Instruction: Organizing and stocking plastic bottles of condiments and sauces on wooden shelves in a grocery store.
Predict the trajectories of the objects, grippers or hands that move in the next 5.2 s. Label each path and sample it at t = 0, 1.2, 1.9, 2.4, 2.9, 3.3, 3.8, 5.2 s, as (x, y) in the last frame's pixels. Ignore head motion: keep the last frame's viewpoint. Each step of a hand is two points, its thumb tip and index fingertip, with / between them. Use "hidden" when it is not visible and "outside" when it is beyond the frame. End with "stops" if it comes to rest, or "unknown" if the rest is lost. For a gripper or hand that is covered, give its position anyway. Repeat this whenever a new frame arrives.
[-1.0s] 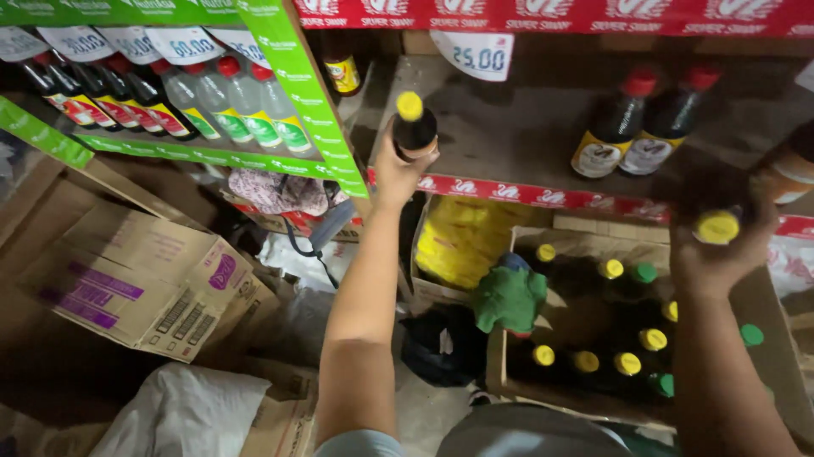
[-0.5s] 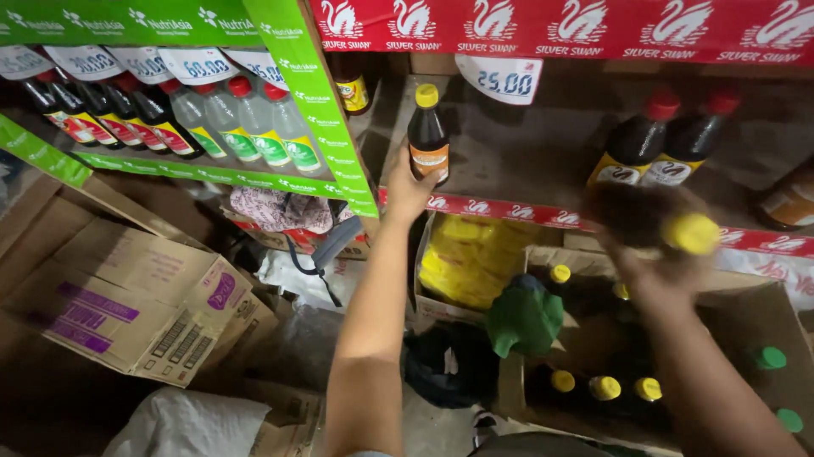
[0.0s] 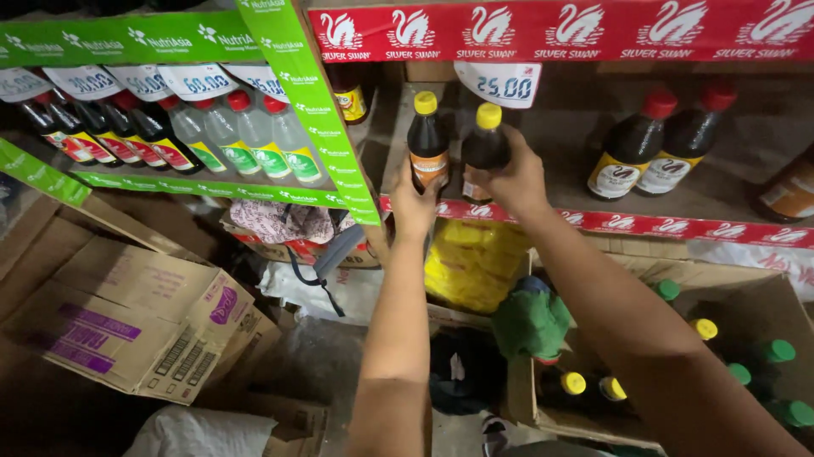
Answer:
dark sauce bottle with yellow cap and orange label: (427, 145) (409, 157) stops
dark sauce bottle with yellow cap and orange label: (483, 155) (450, 160) stops
dark sauce bottle with yellow cap and orange label: (791, 190) (791, 190) (733, 243) (512, 171) (495, 165) stops
dark sauce bottle with yellow cap and orange label: (693, 335) (693, 335) (693, 335) (693, 335) (693, 335) (693, 335) (678, 337) (809, 376)
dark sauce bottle with yellow cap and orange label: (649, 373) (649, 373) (649, 373) (649, 373) (649, 373) (649, 373) (649, 373) (610, 377)
left hand: (441, 179)/(408, 148) (488, 232)/(461, 205) (501, 259)/(477, 231) (475, 238)/(444, 203) (506, 265)/(480, 219) (631, 303)/(642, 283) (671, 344)/(679, 320) (599, 398)/(617, 364)
right hand: (467, 175)/(497, 128) (685, 217)/(785, 189) (681, 247)/(742, 236) (483, 199)/(522, 166) (507, 241)/(535, 190) (715, 327)/(726, 313) (752, 363)/(758, 351) outside/(736, 328)

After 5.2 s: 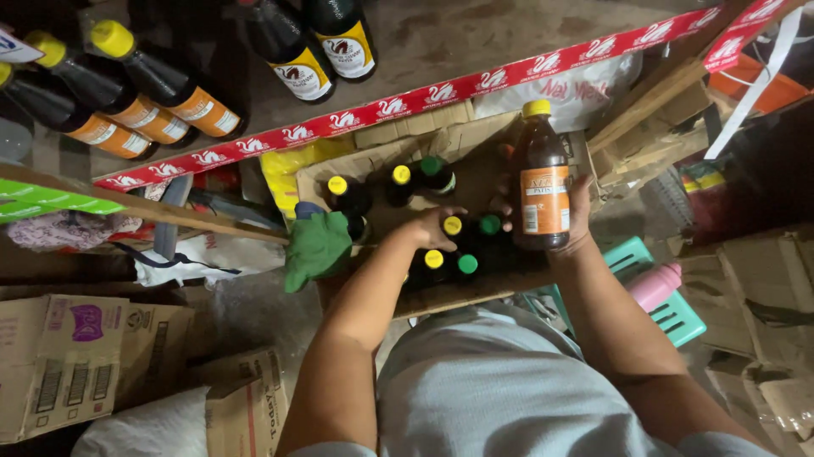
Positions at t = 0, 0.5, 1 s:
dark sauce bottle with yellow cap and orange label: (541, 180) (541, 175) (509, 174)
dark sauce bottle with yellow cap and orange label: (450, 231) (440, 201) (388, 204)
left hand: (454, 250)/(467, 213) (446, 221)/(443, 187) (362, 167)/(402, 168)
right hand: (600, 172)/(507, 150) (576, 170)/(530, 162) (544, 174)/(490, 139)

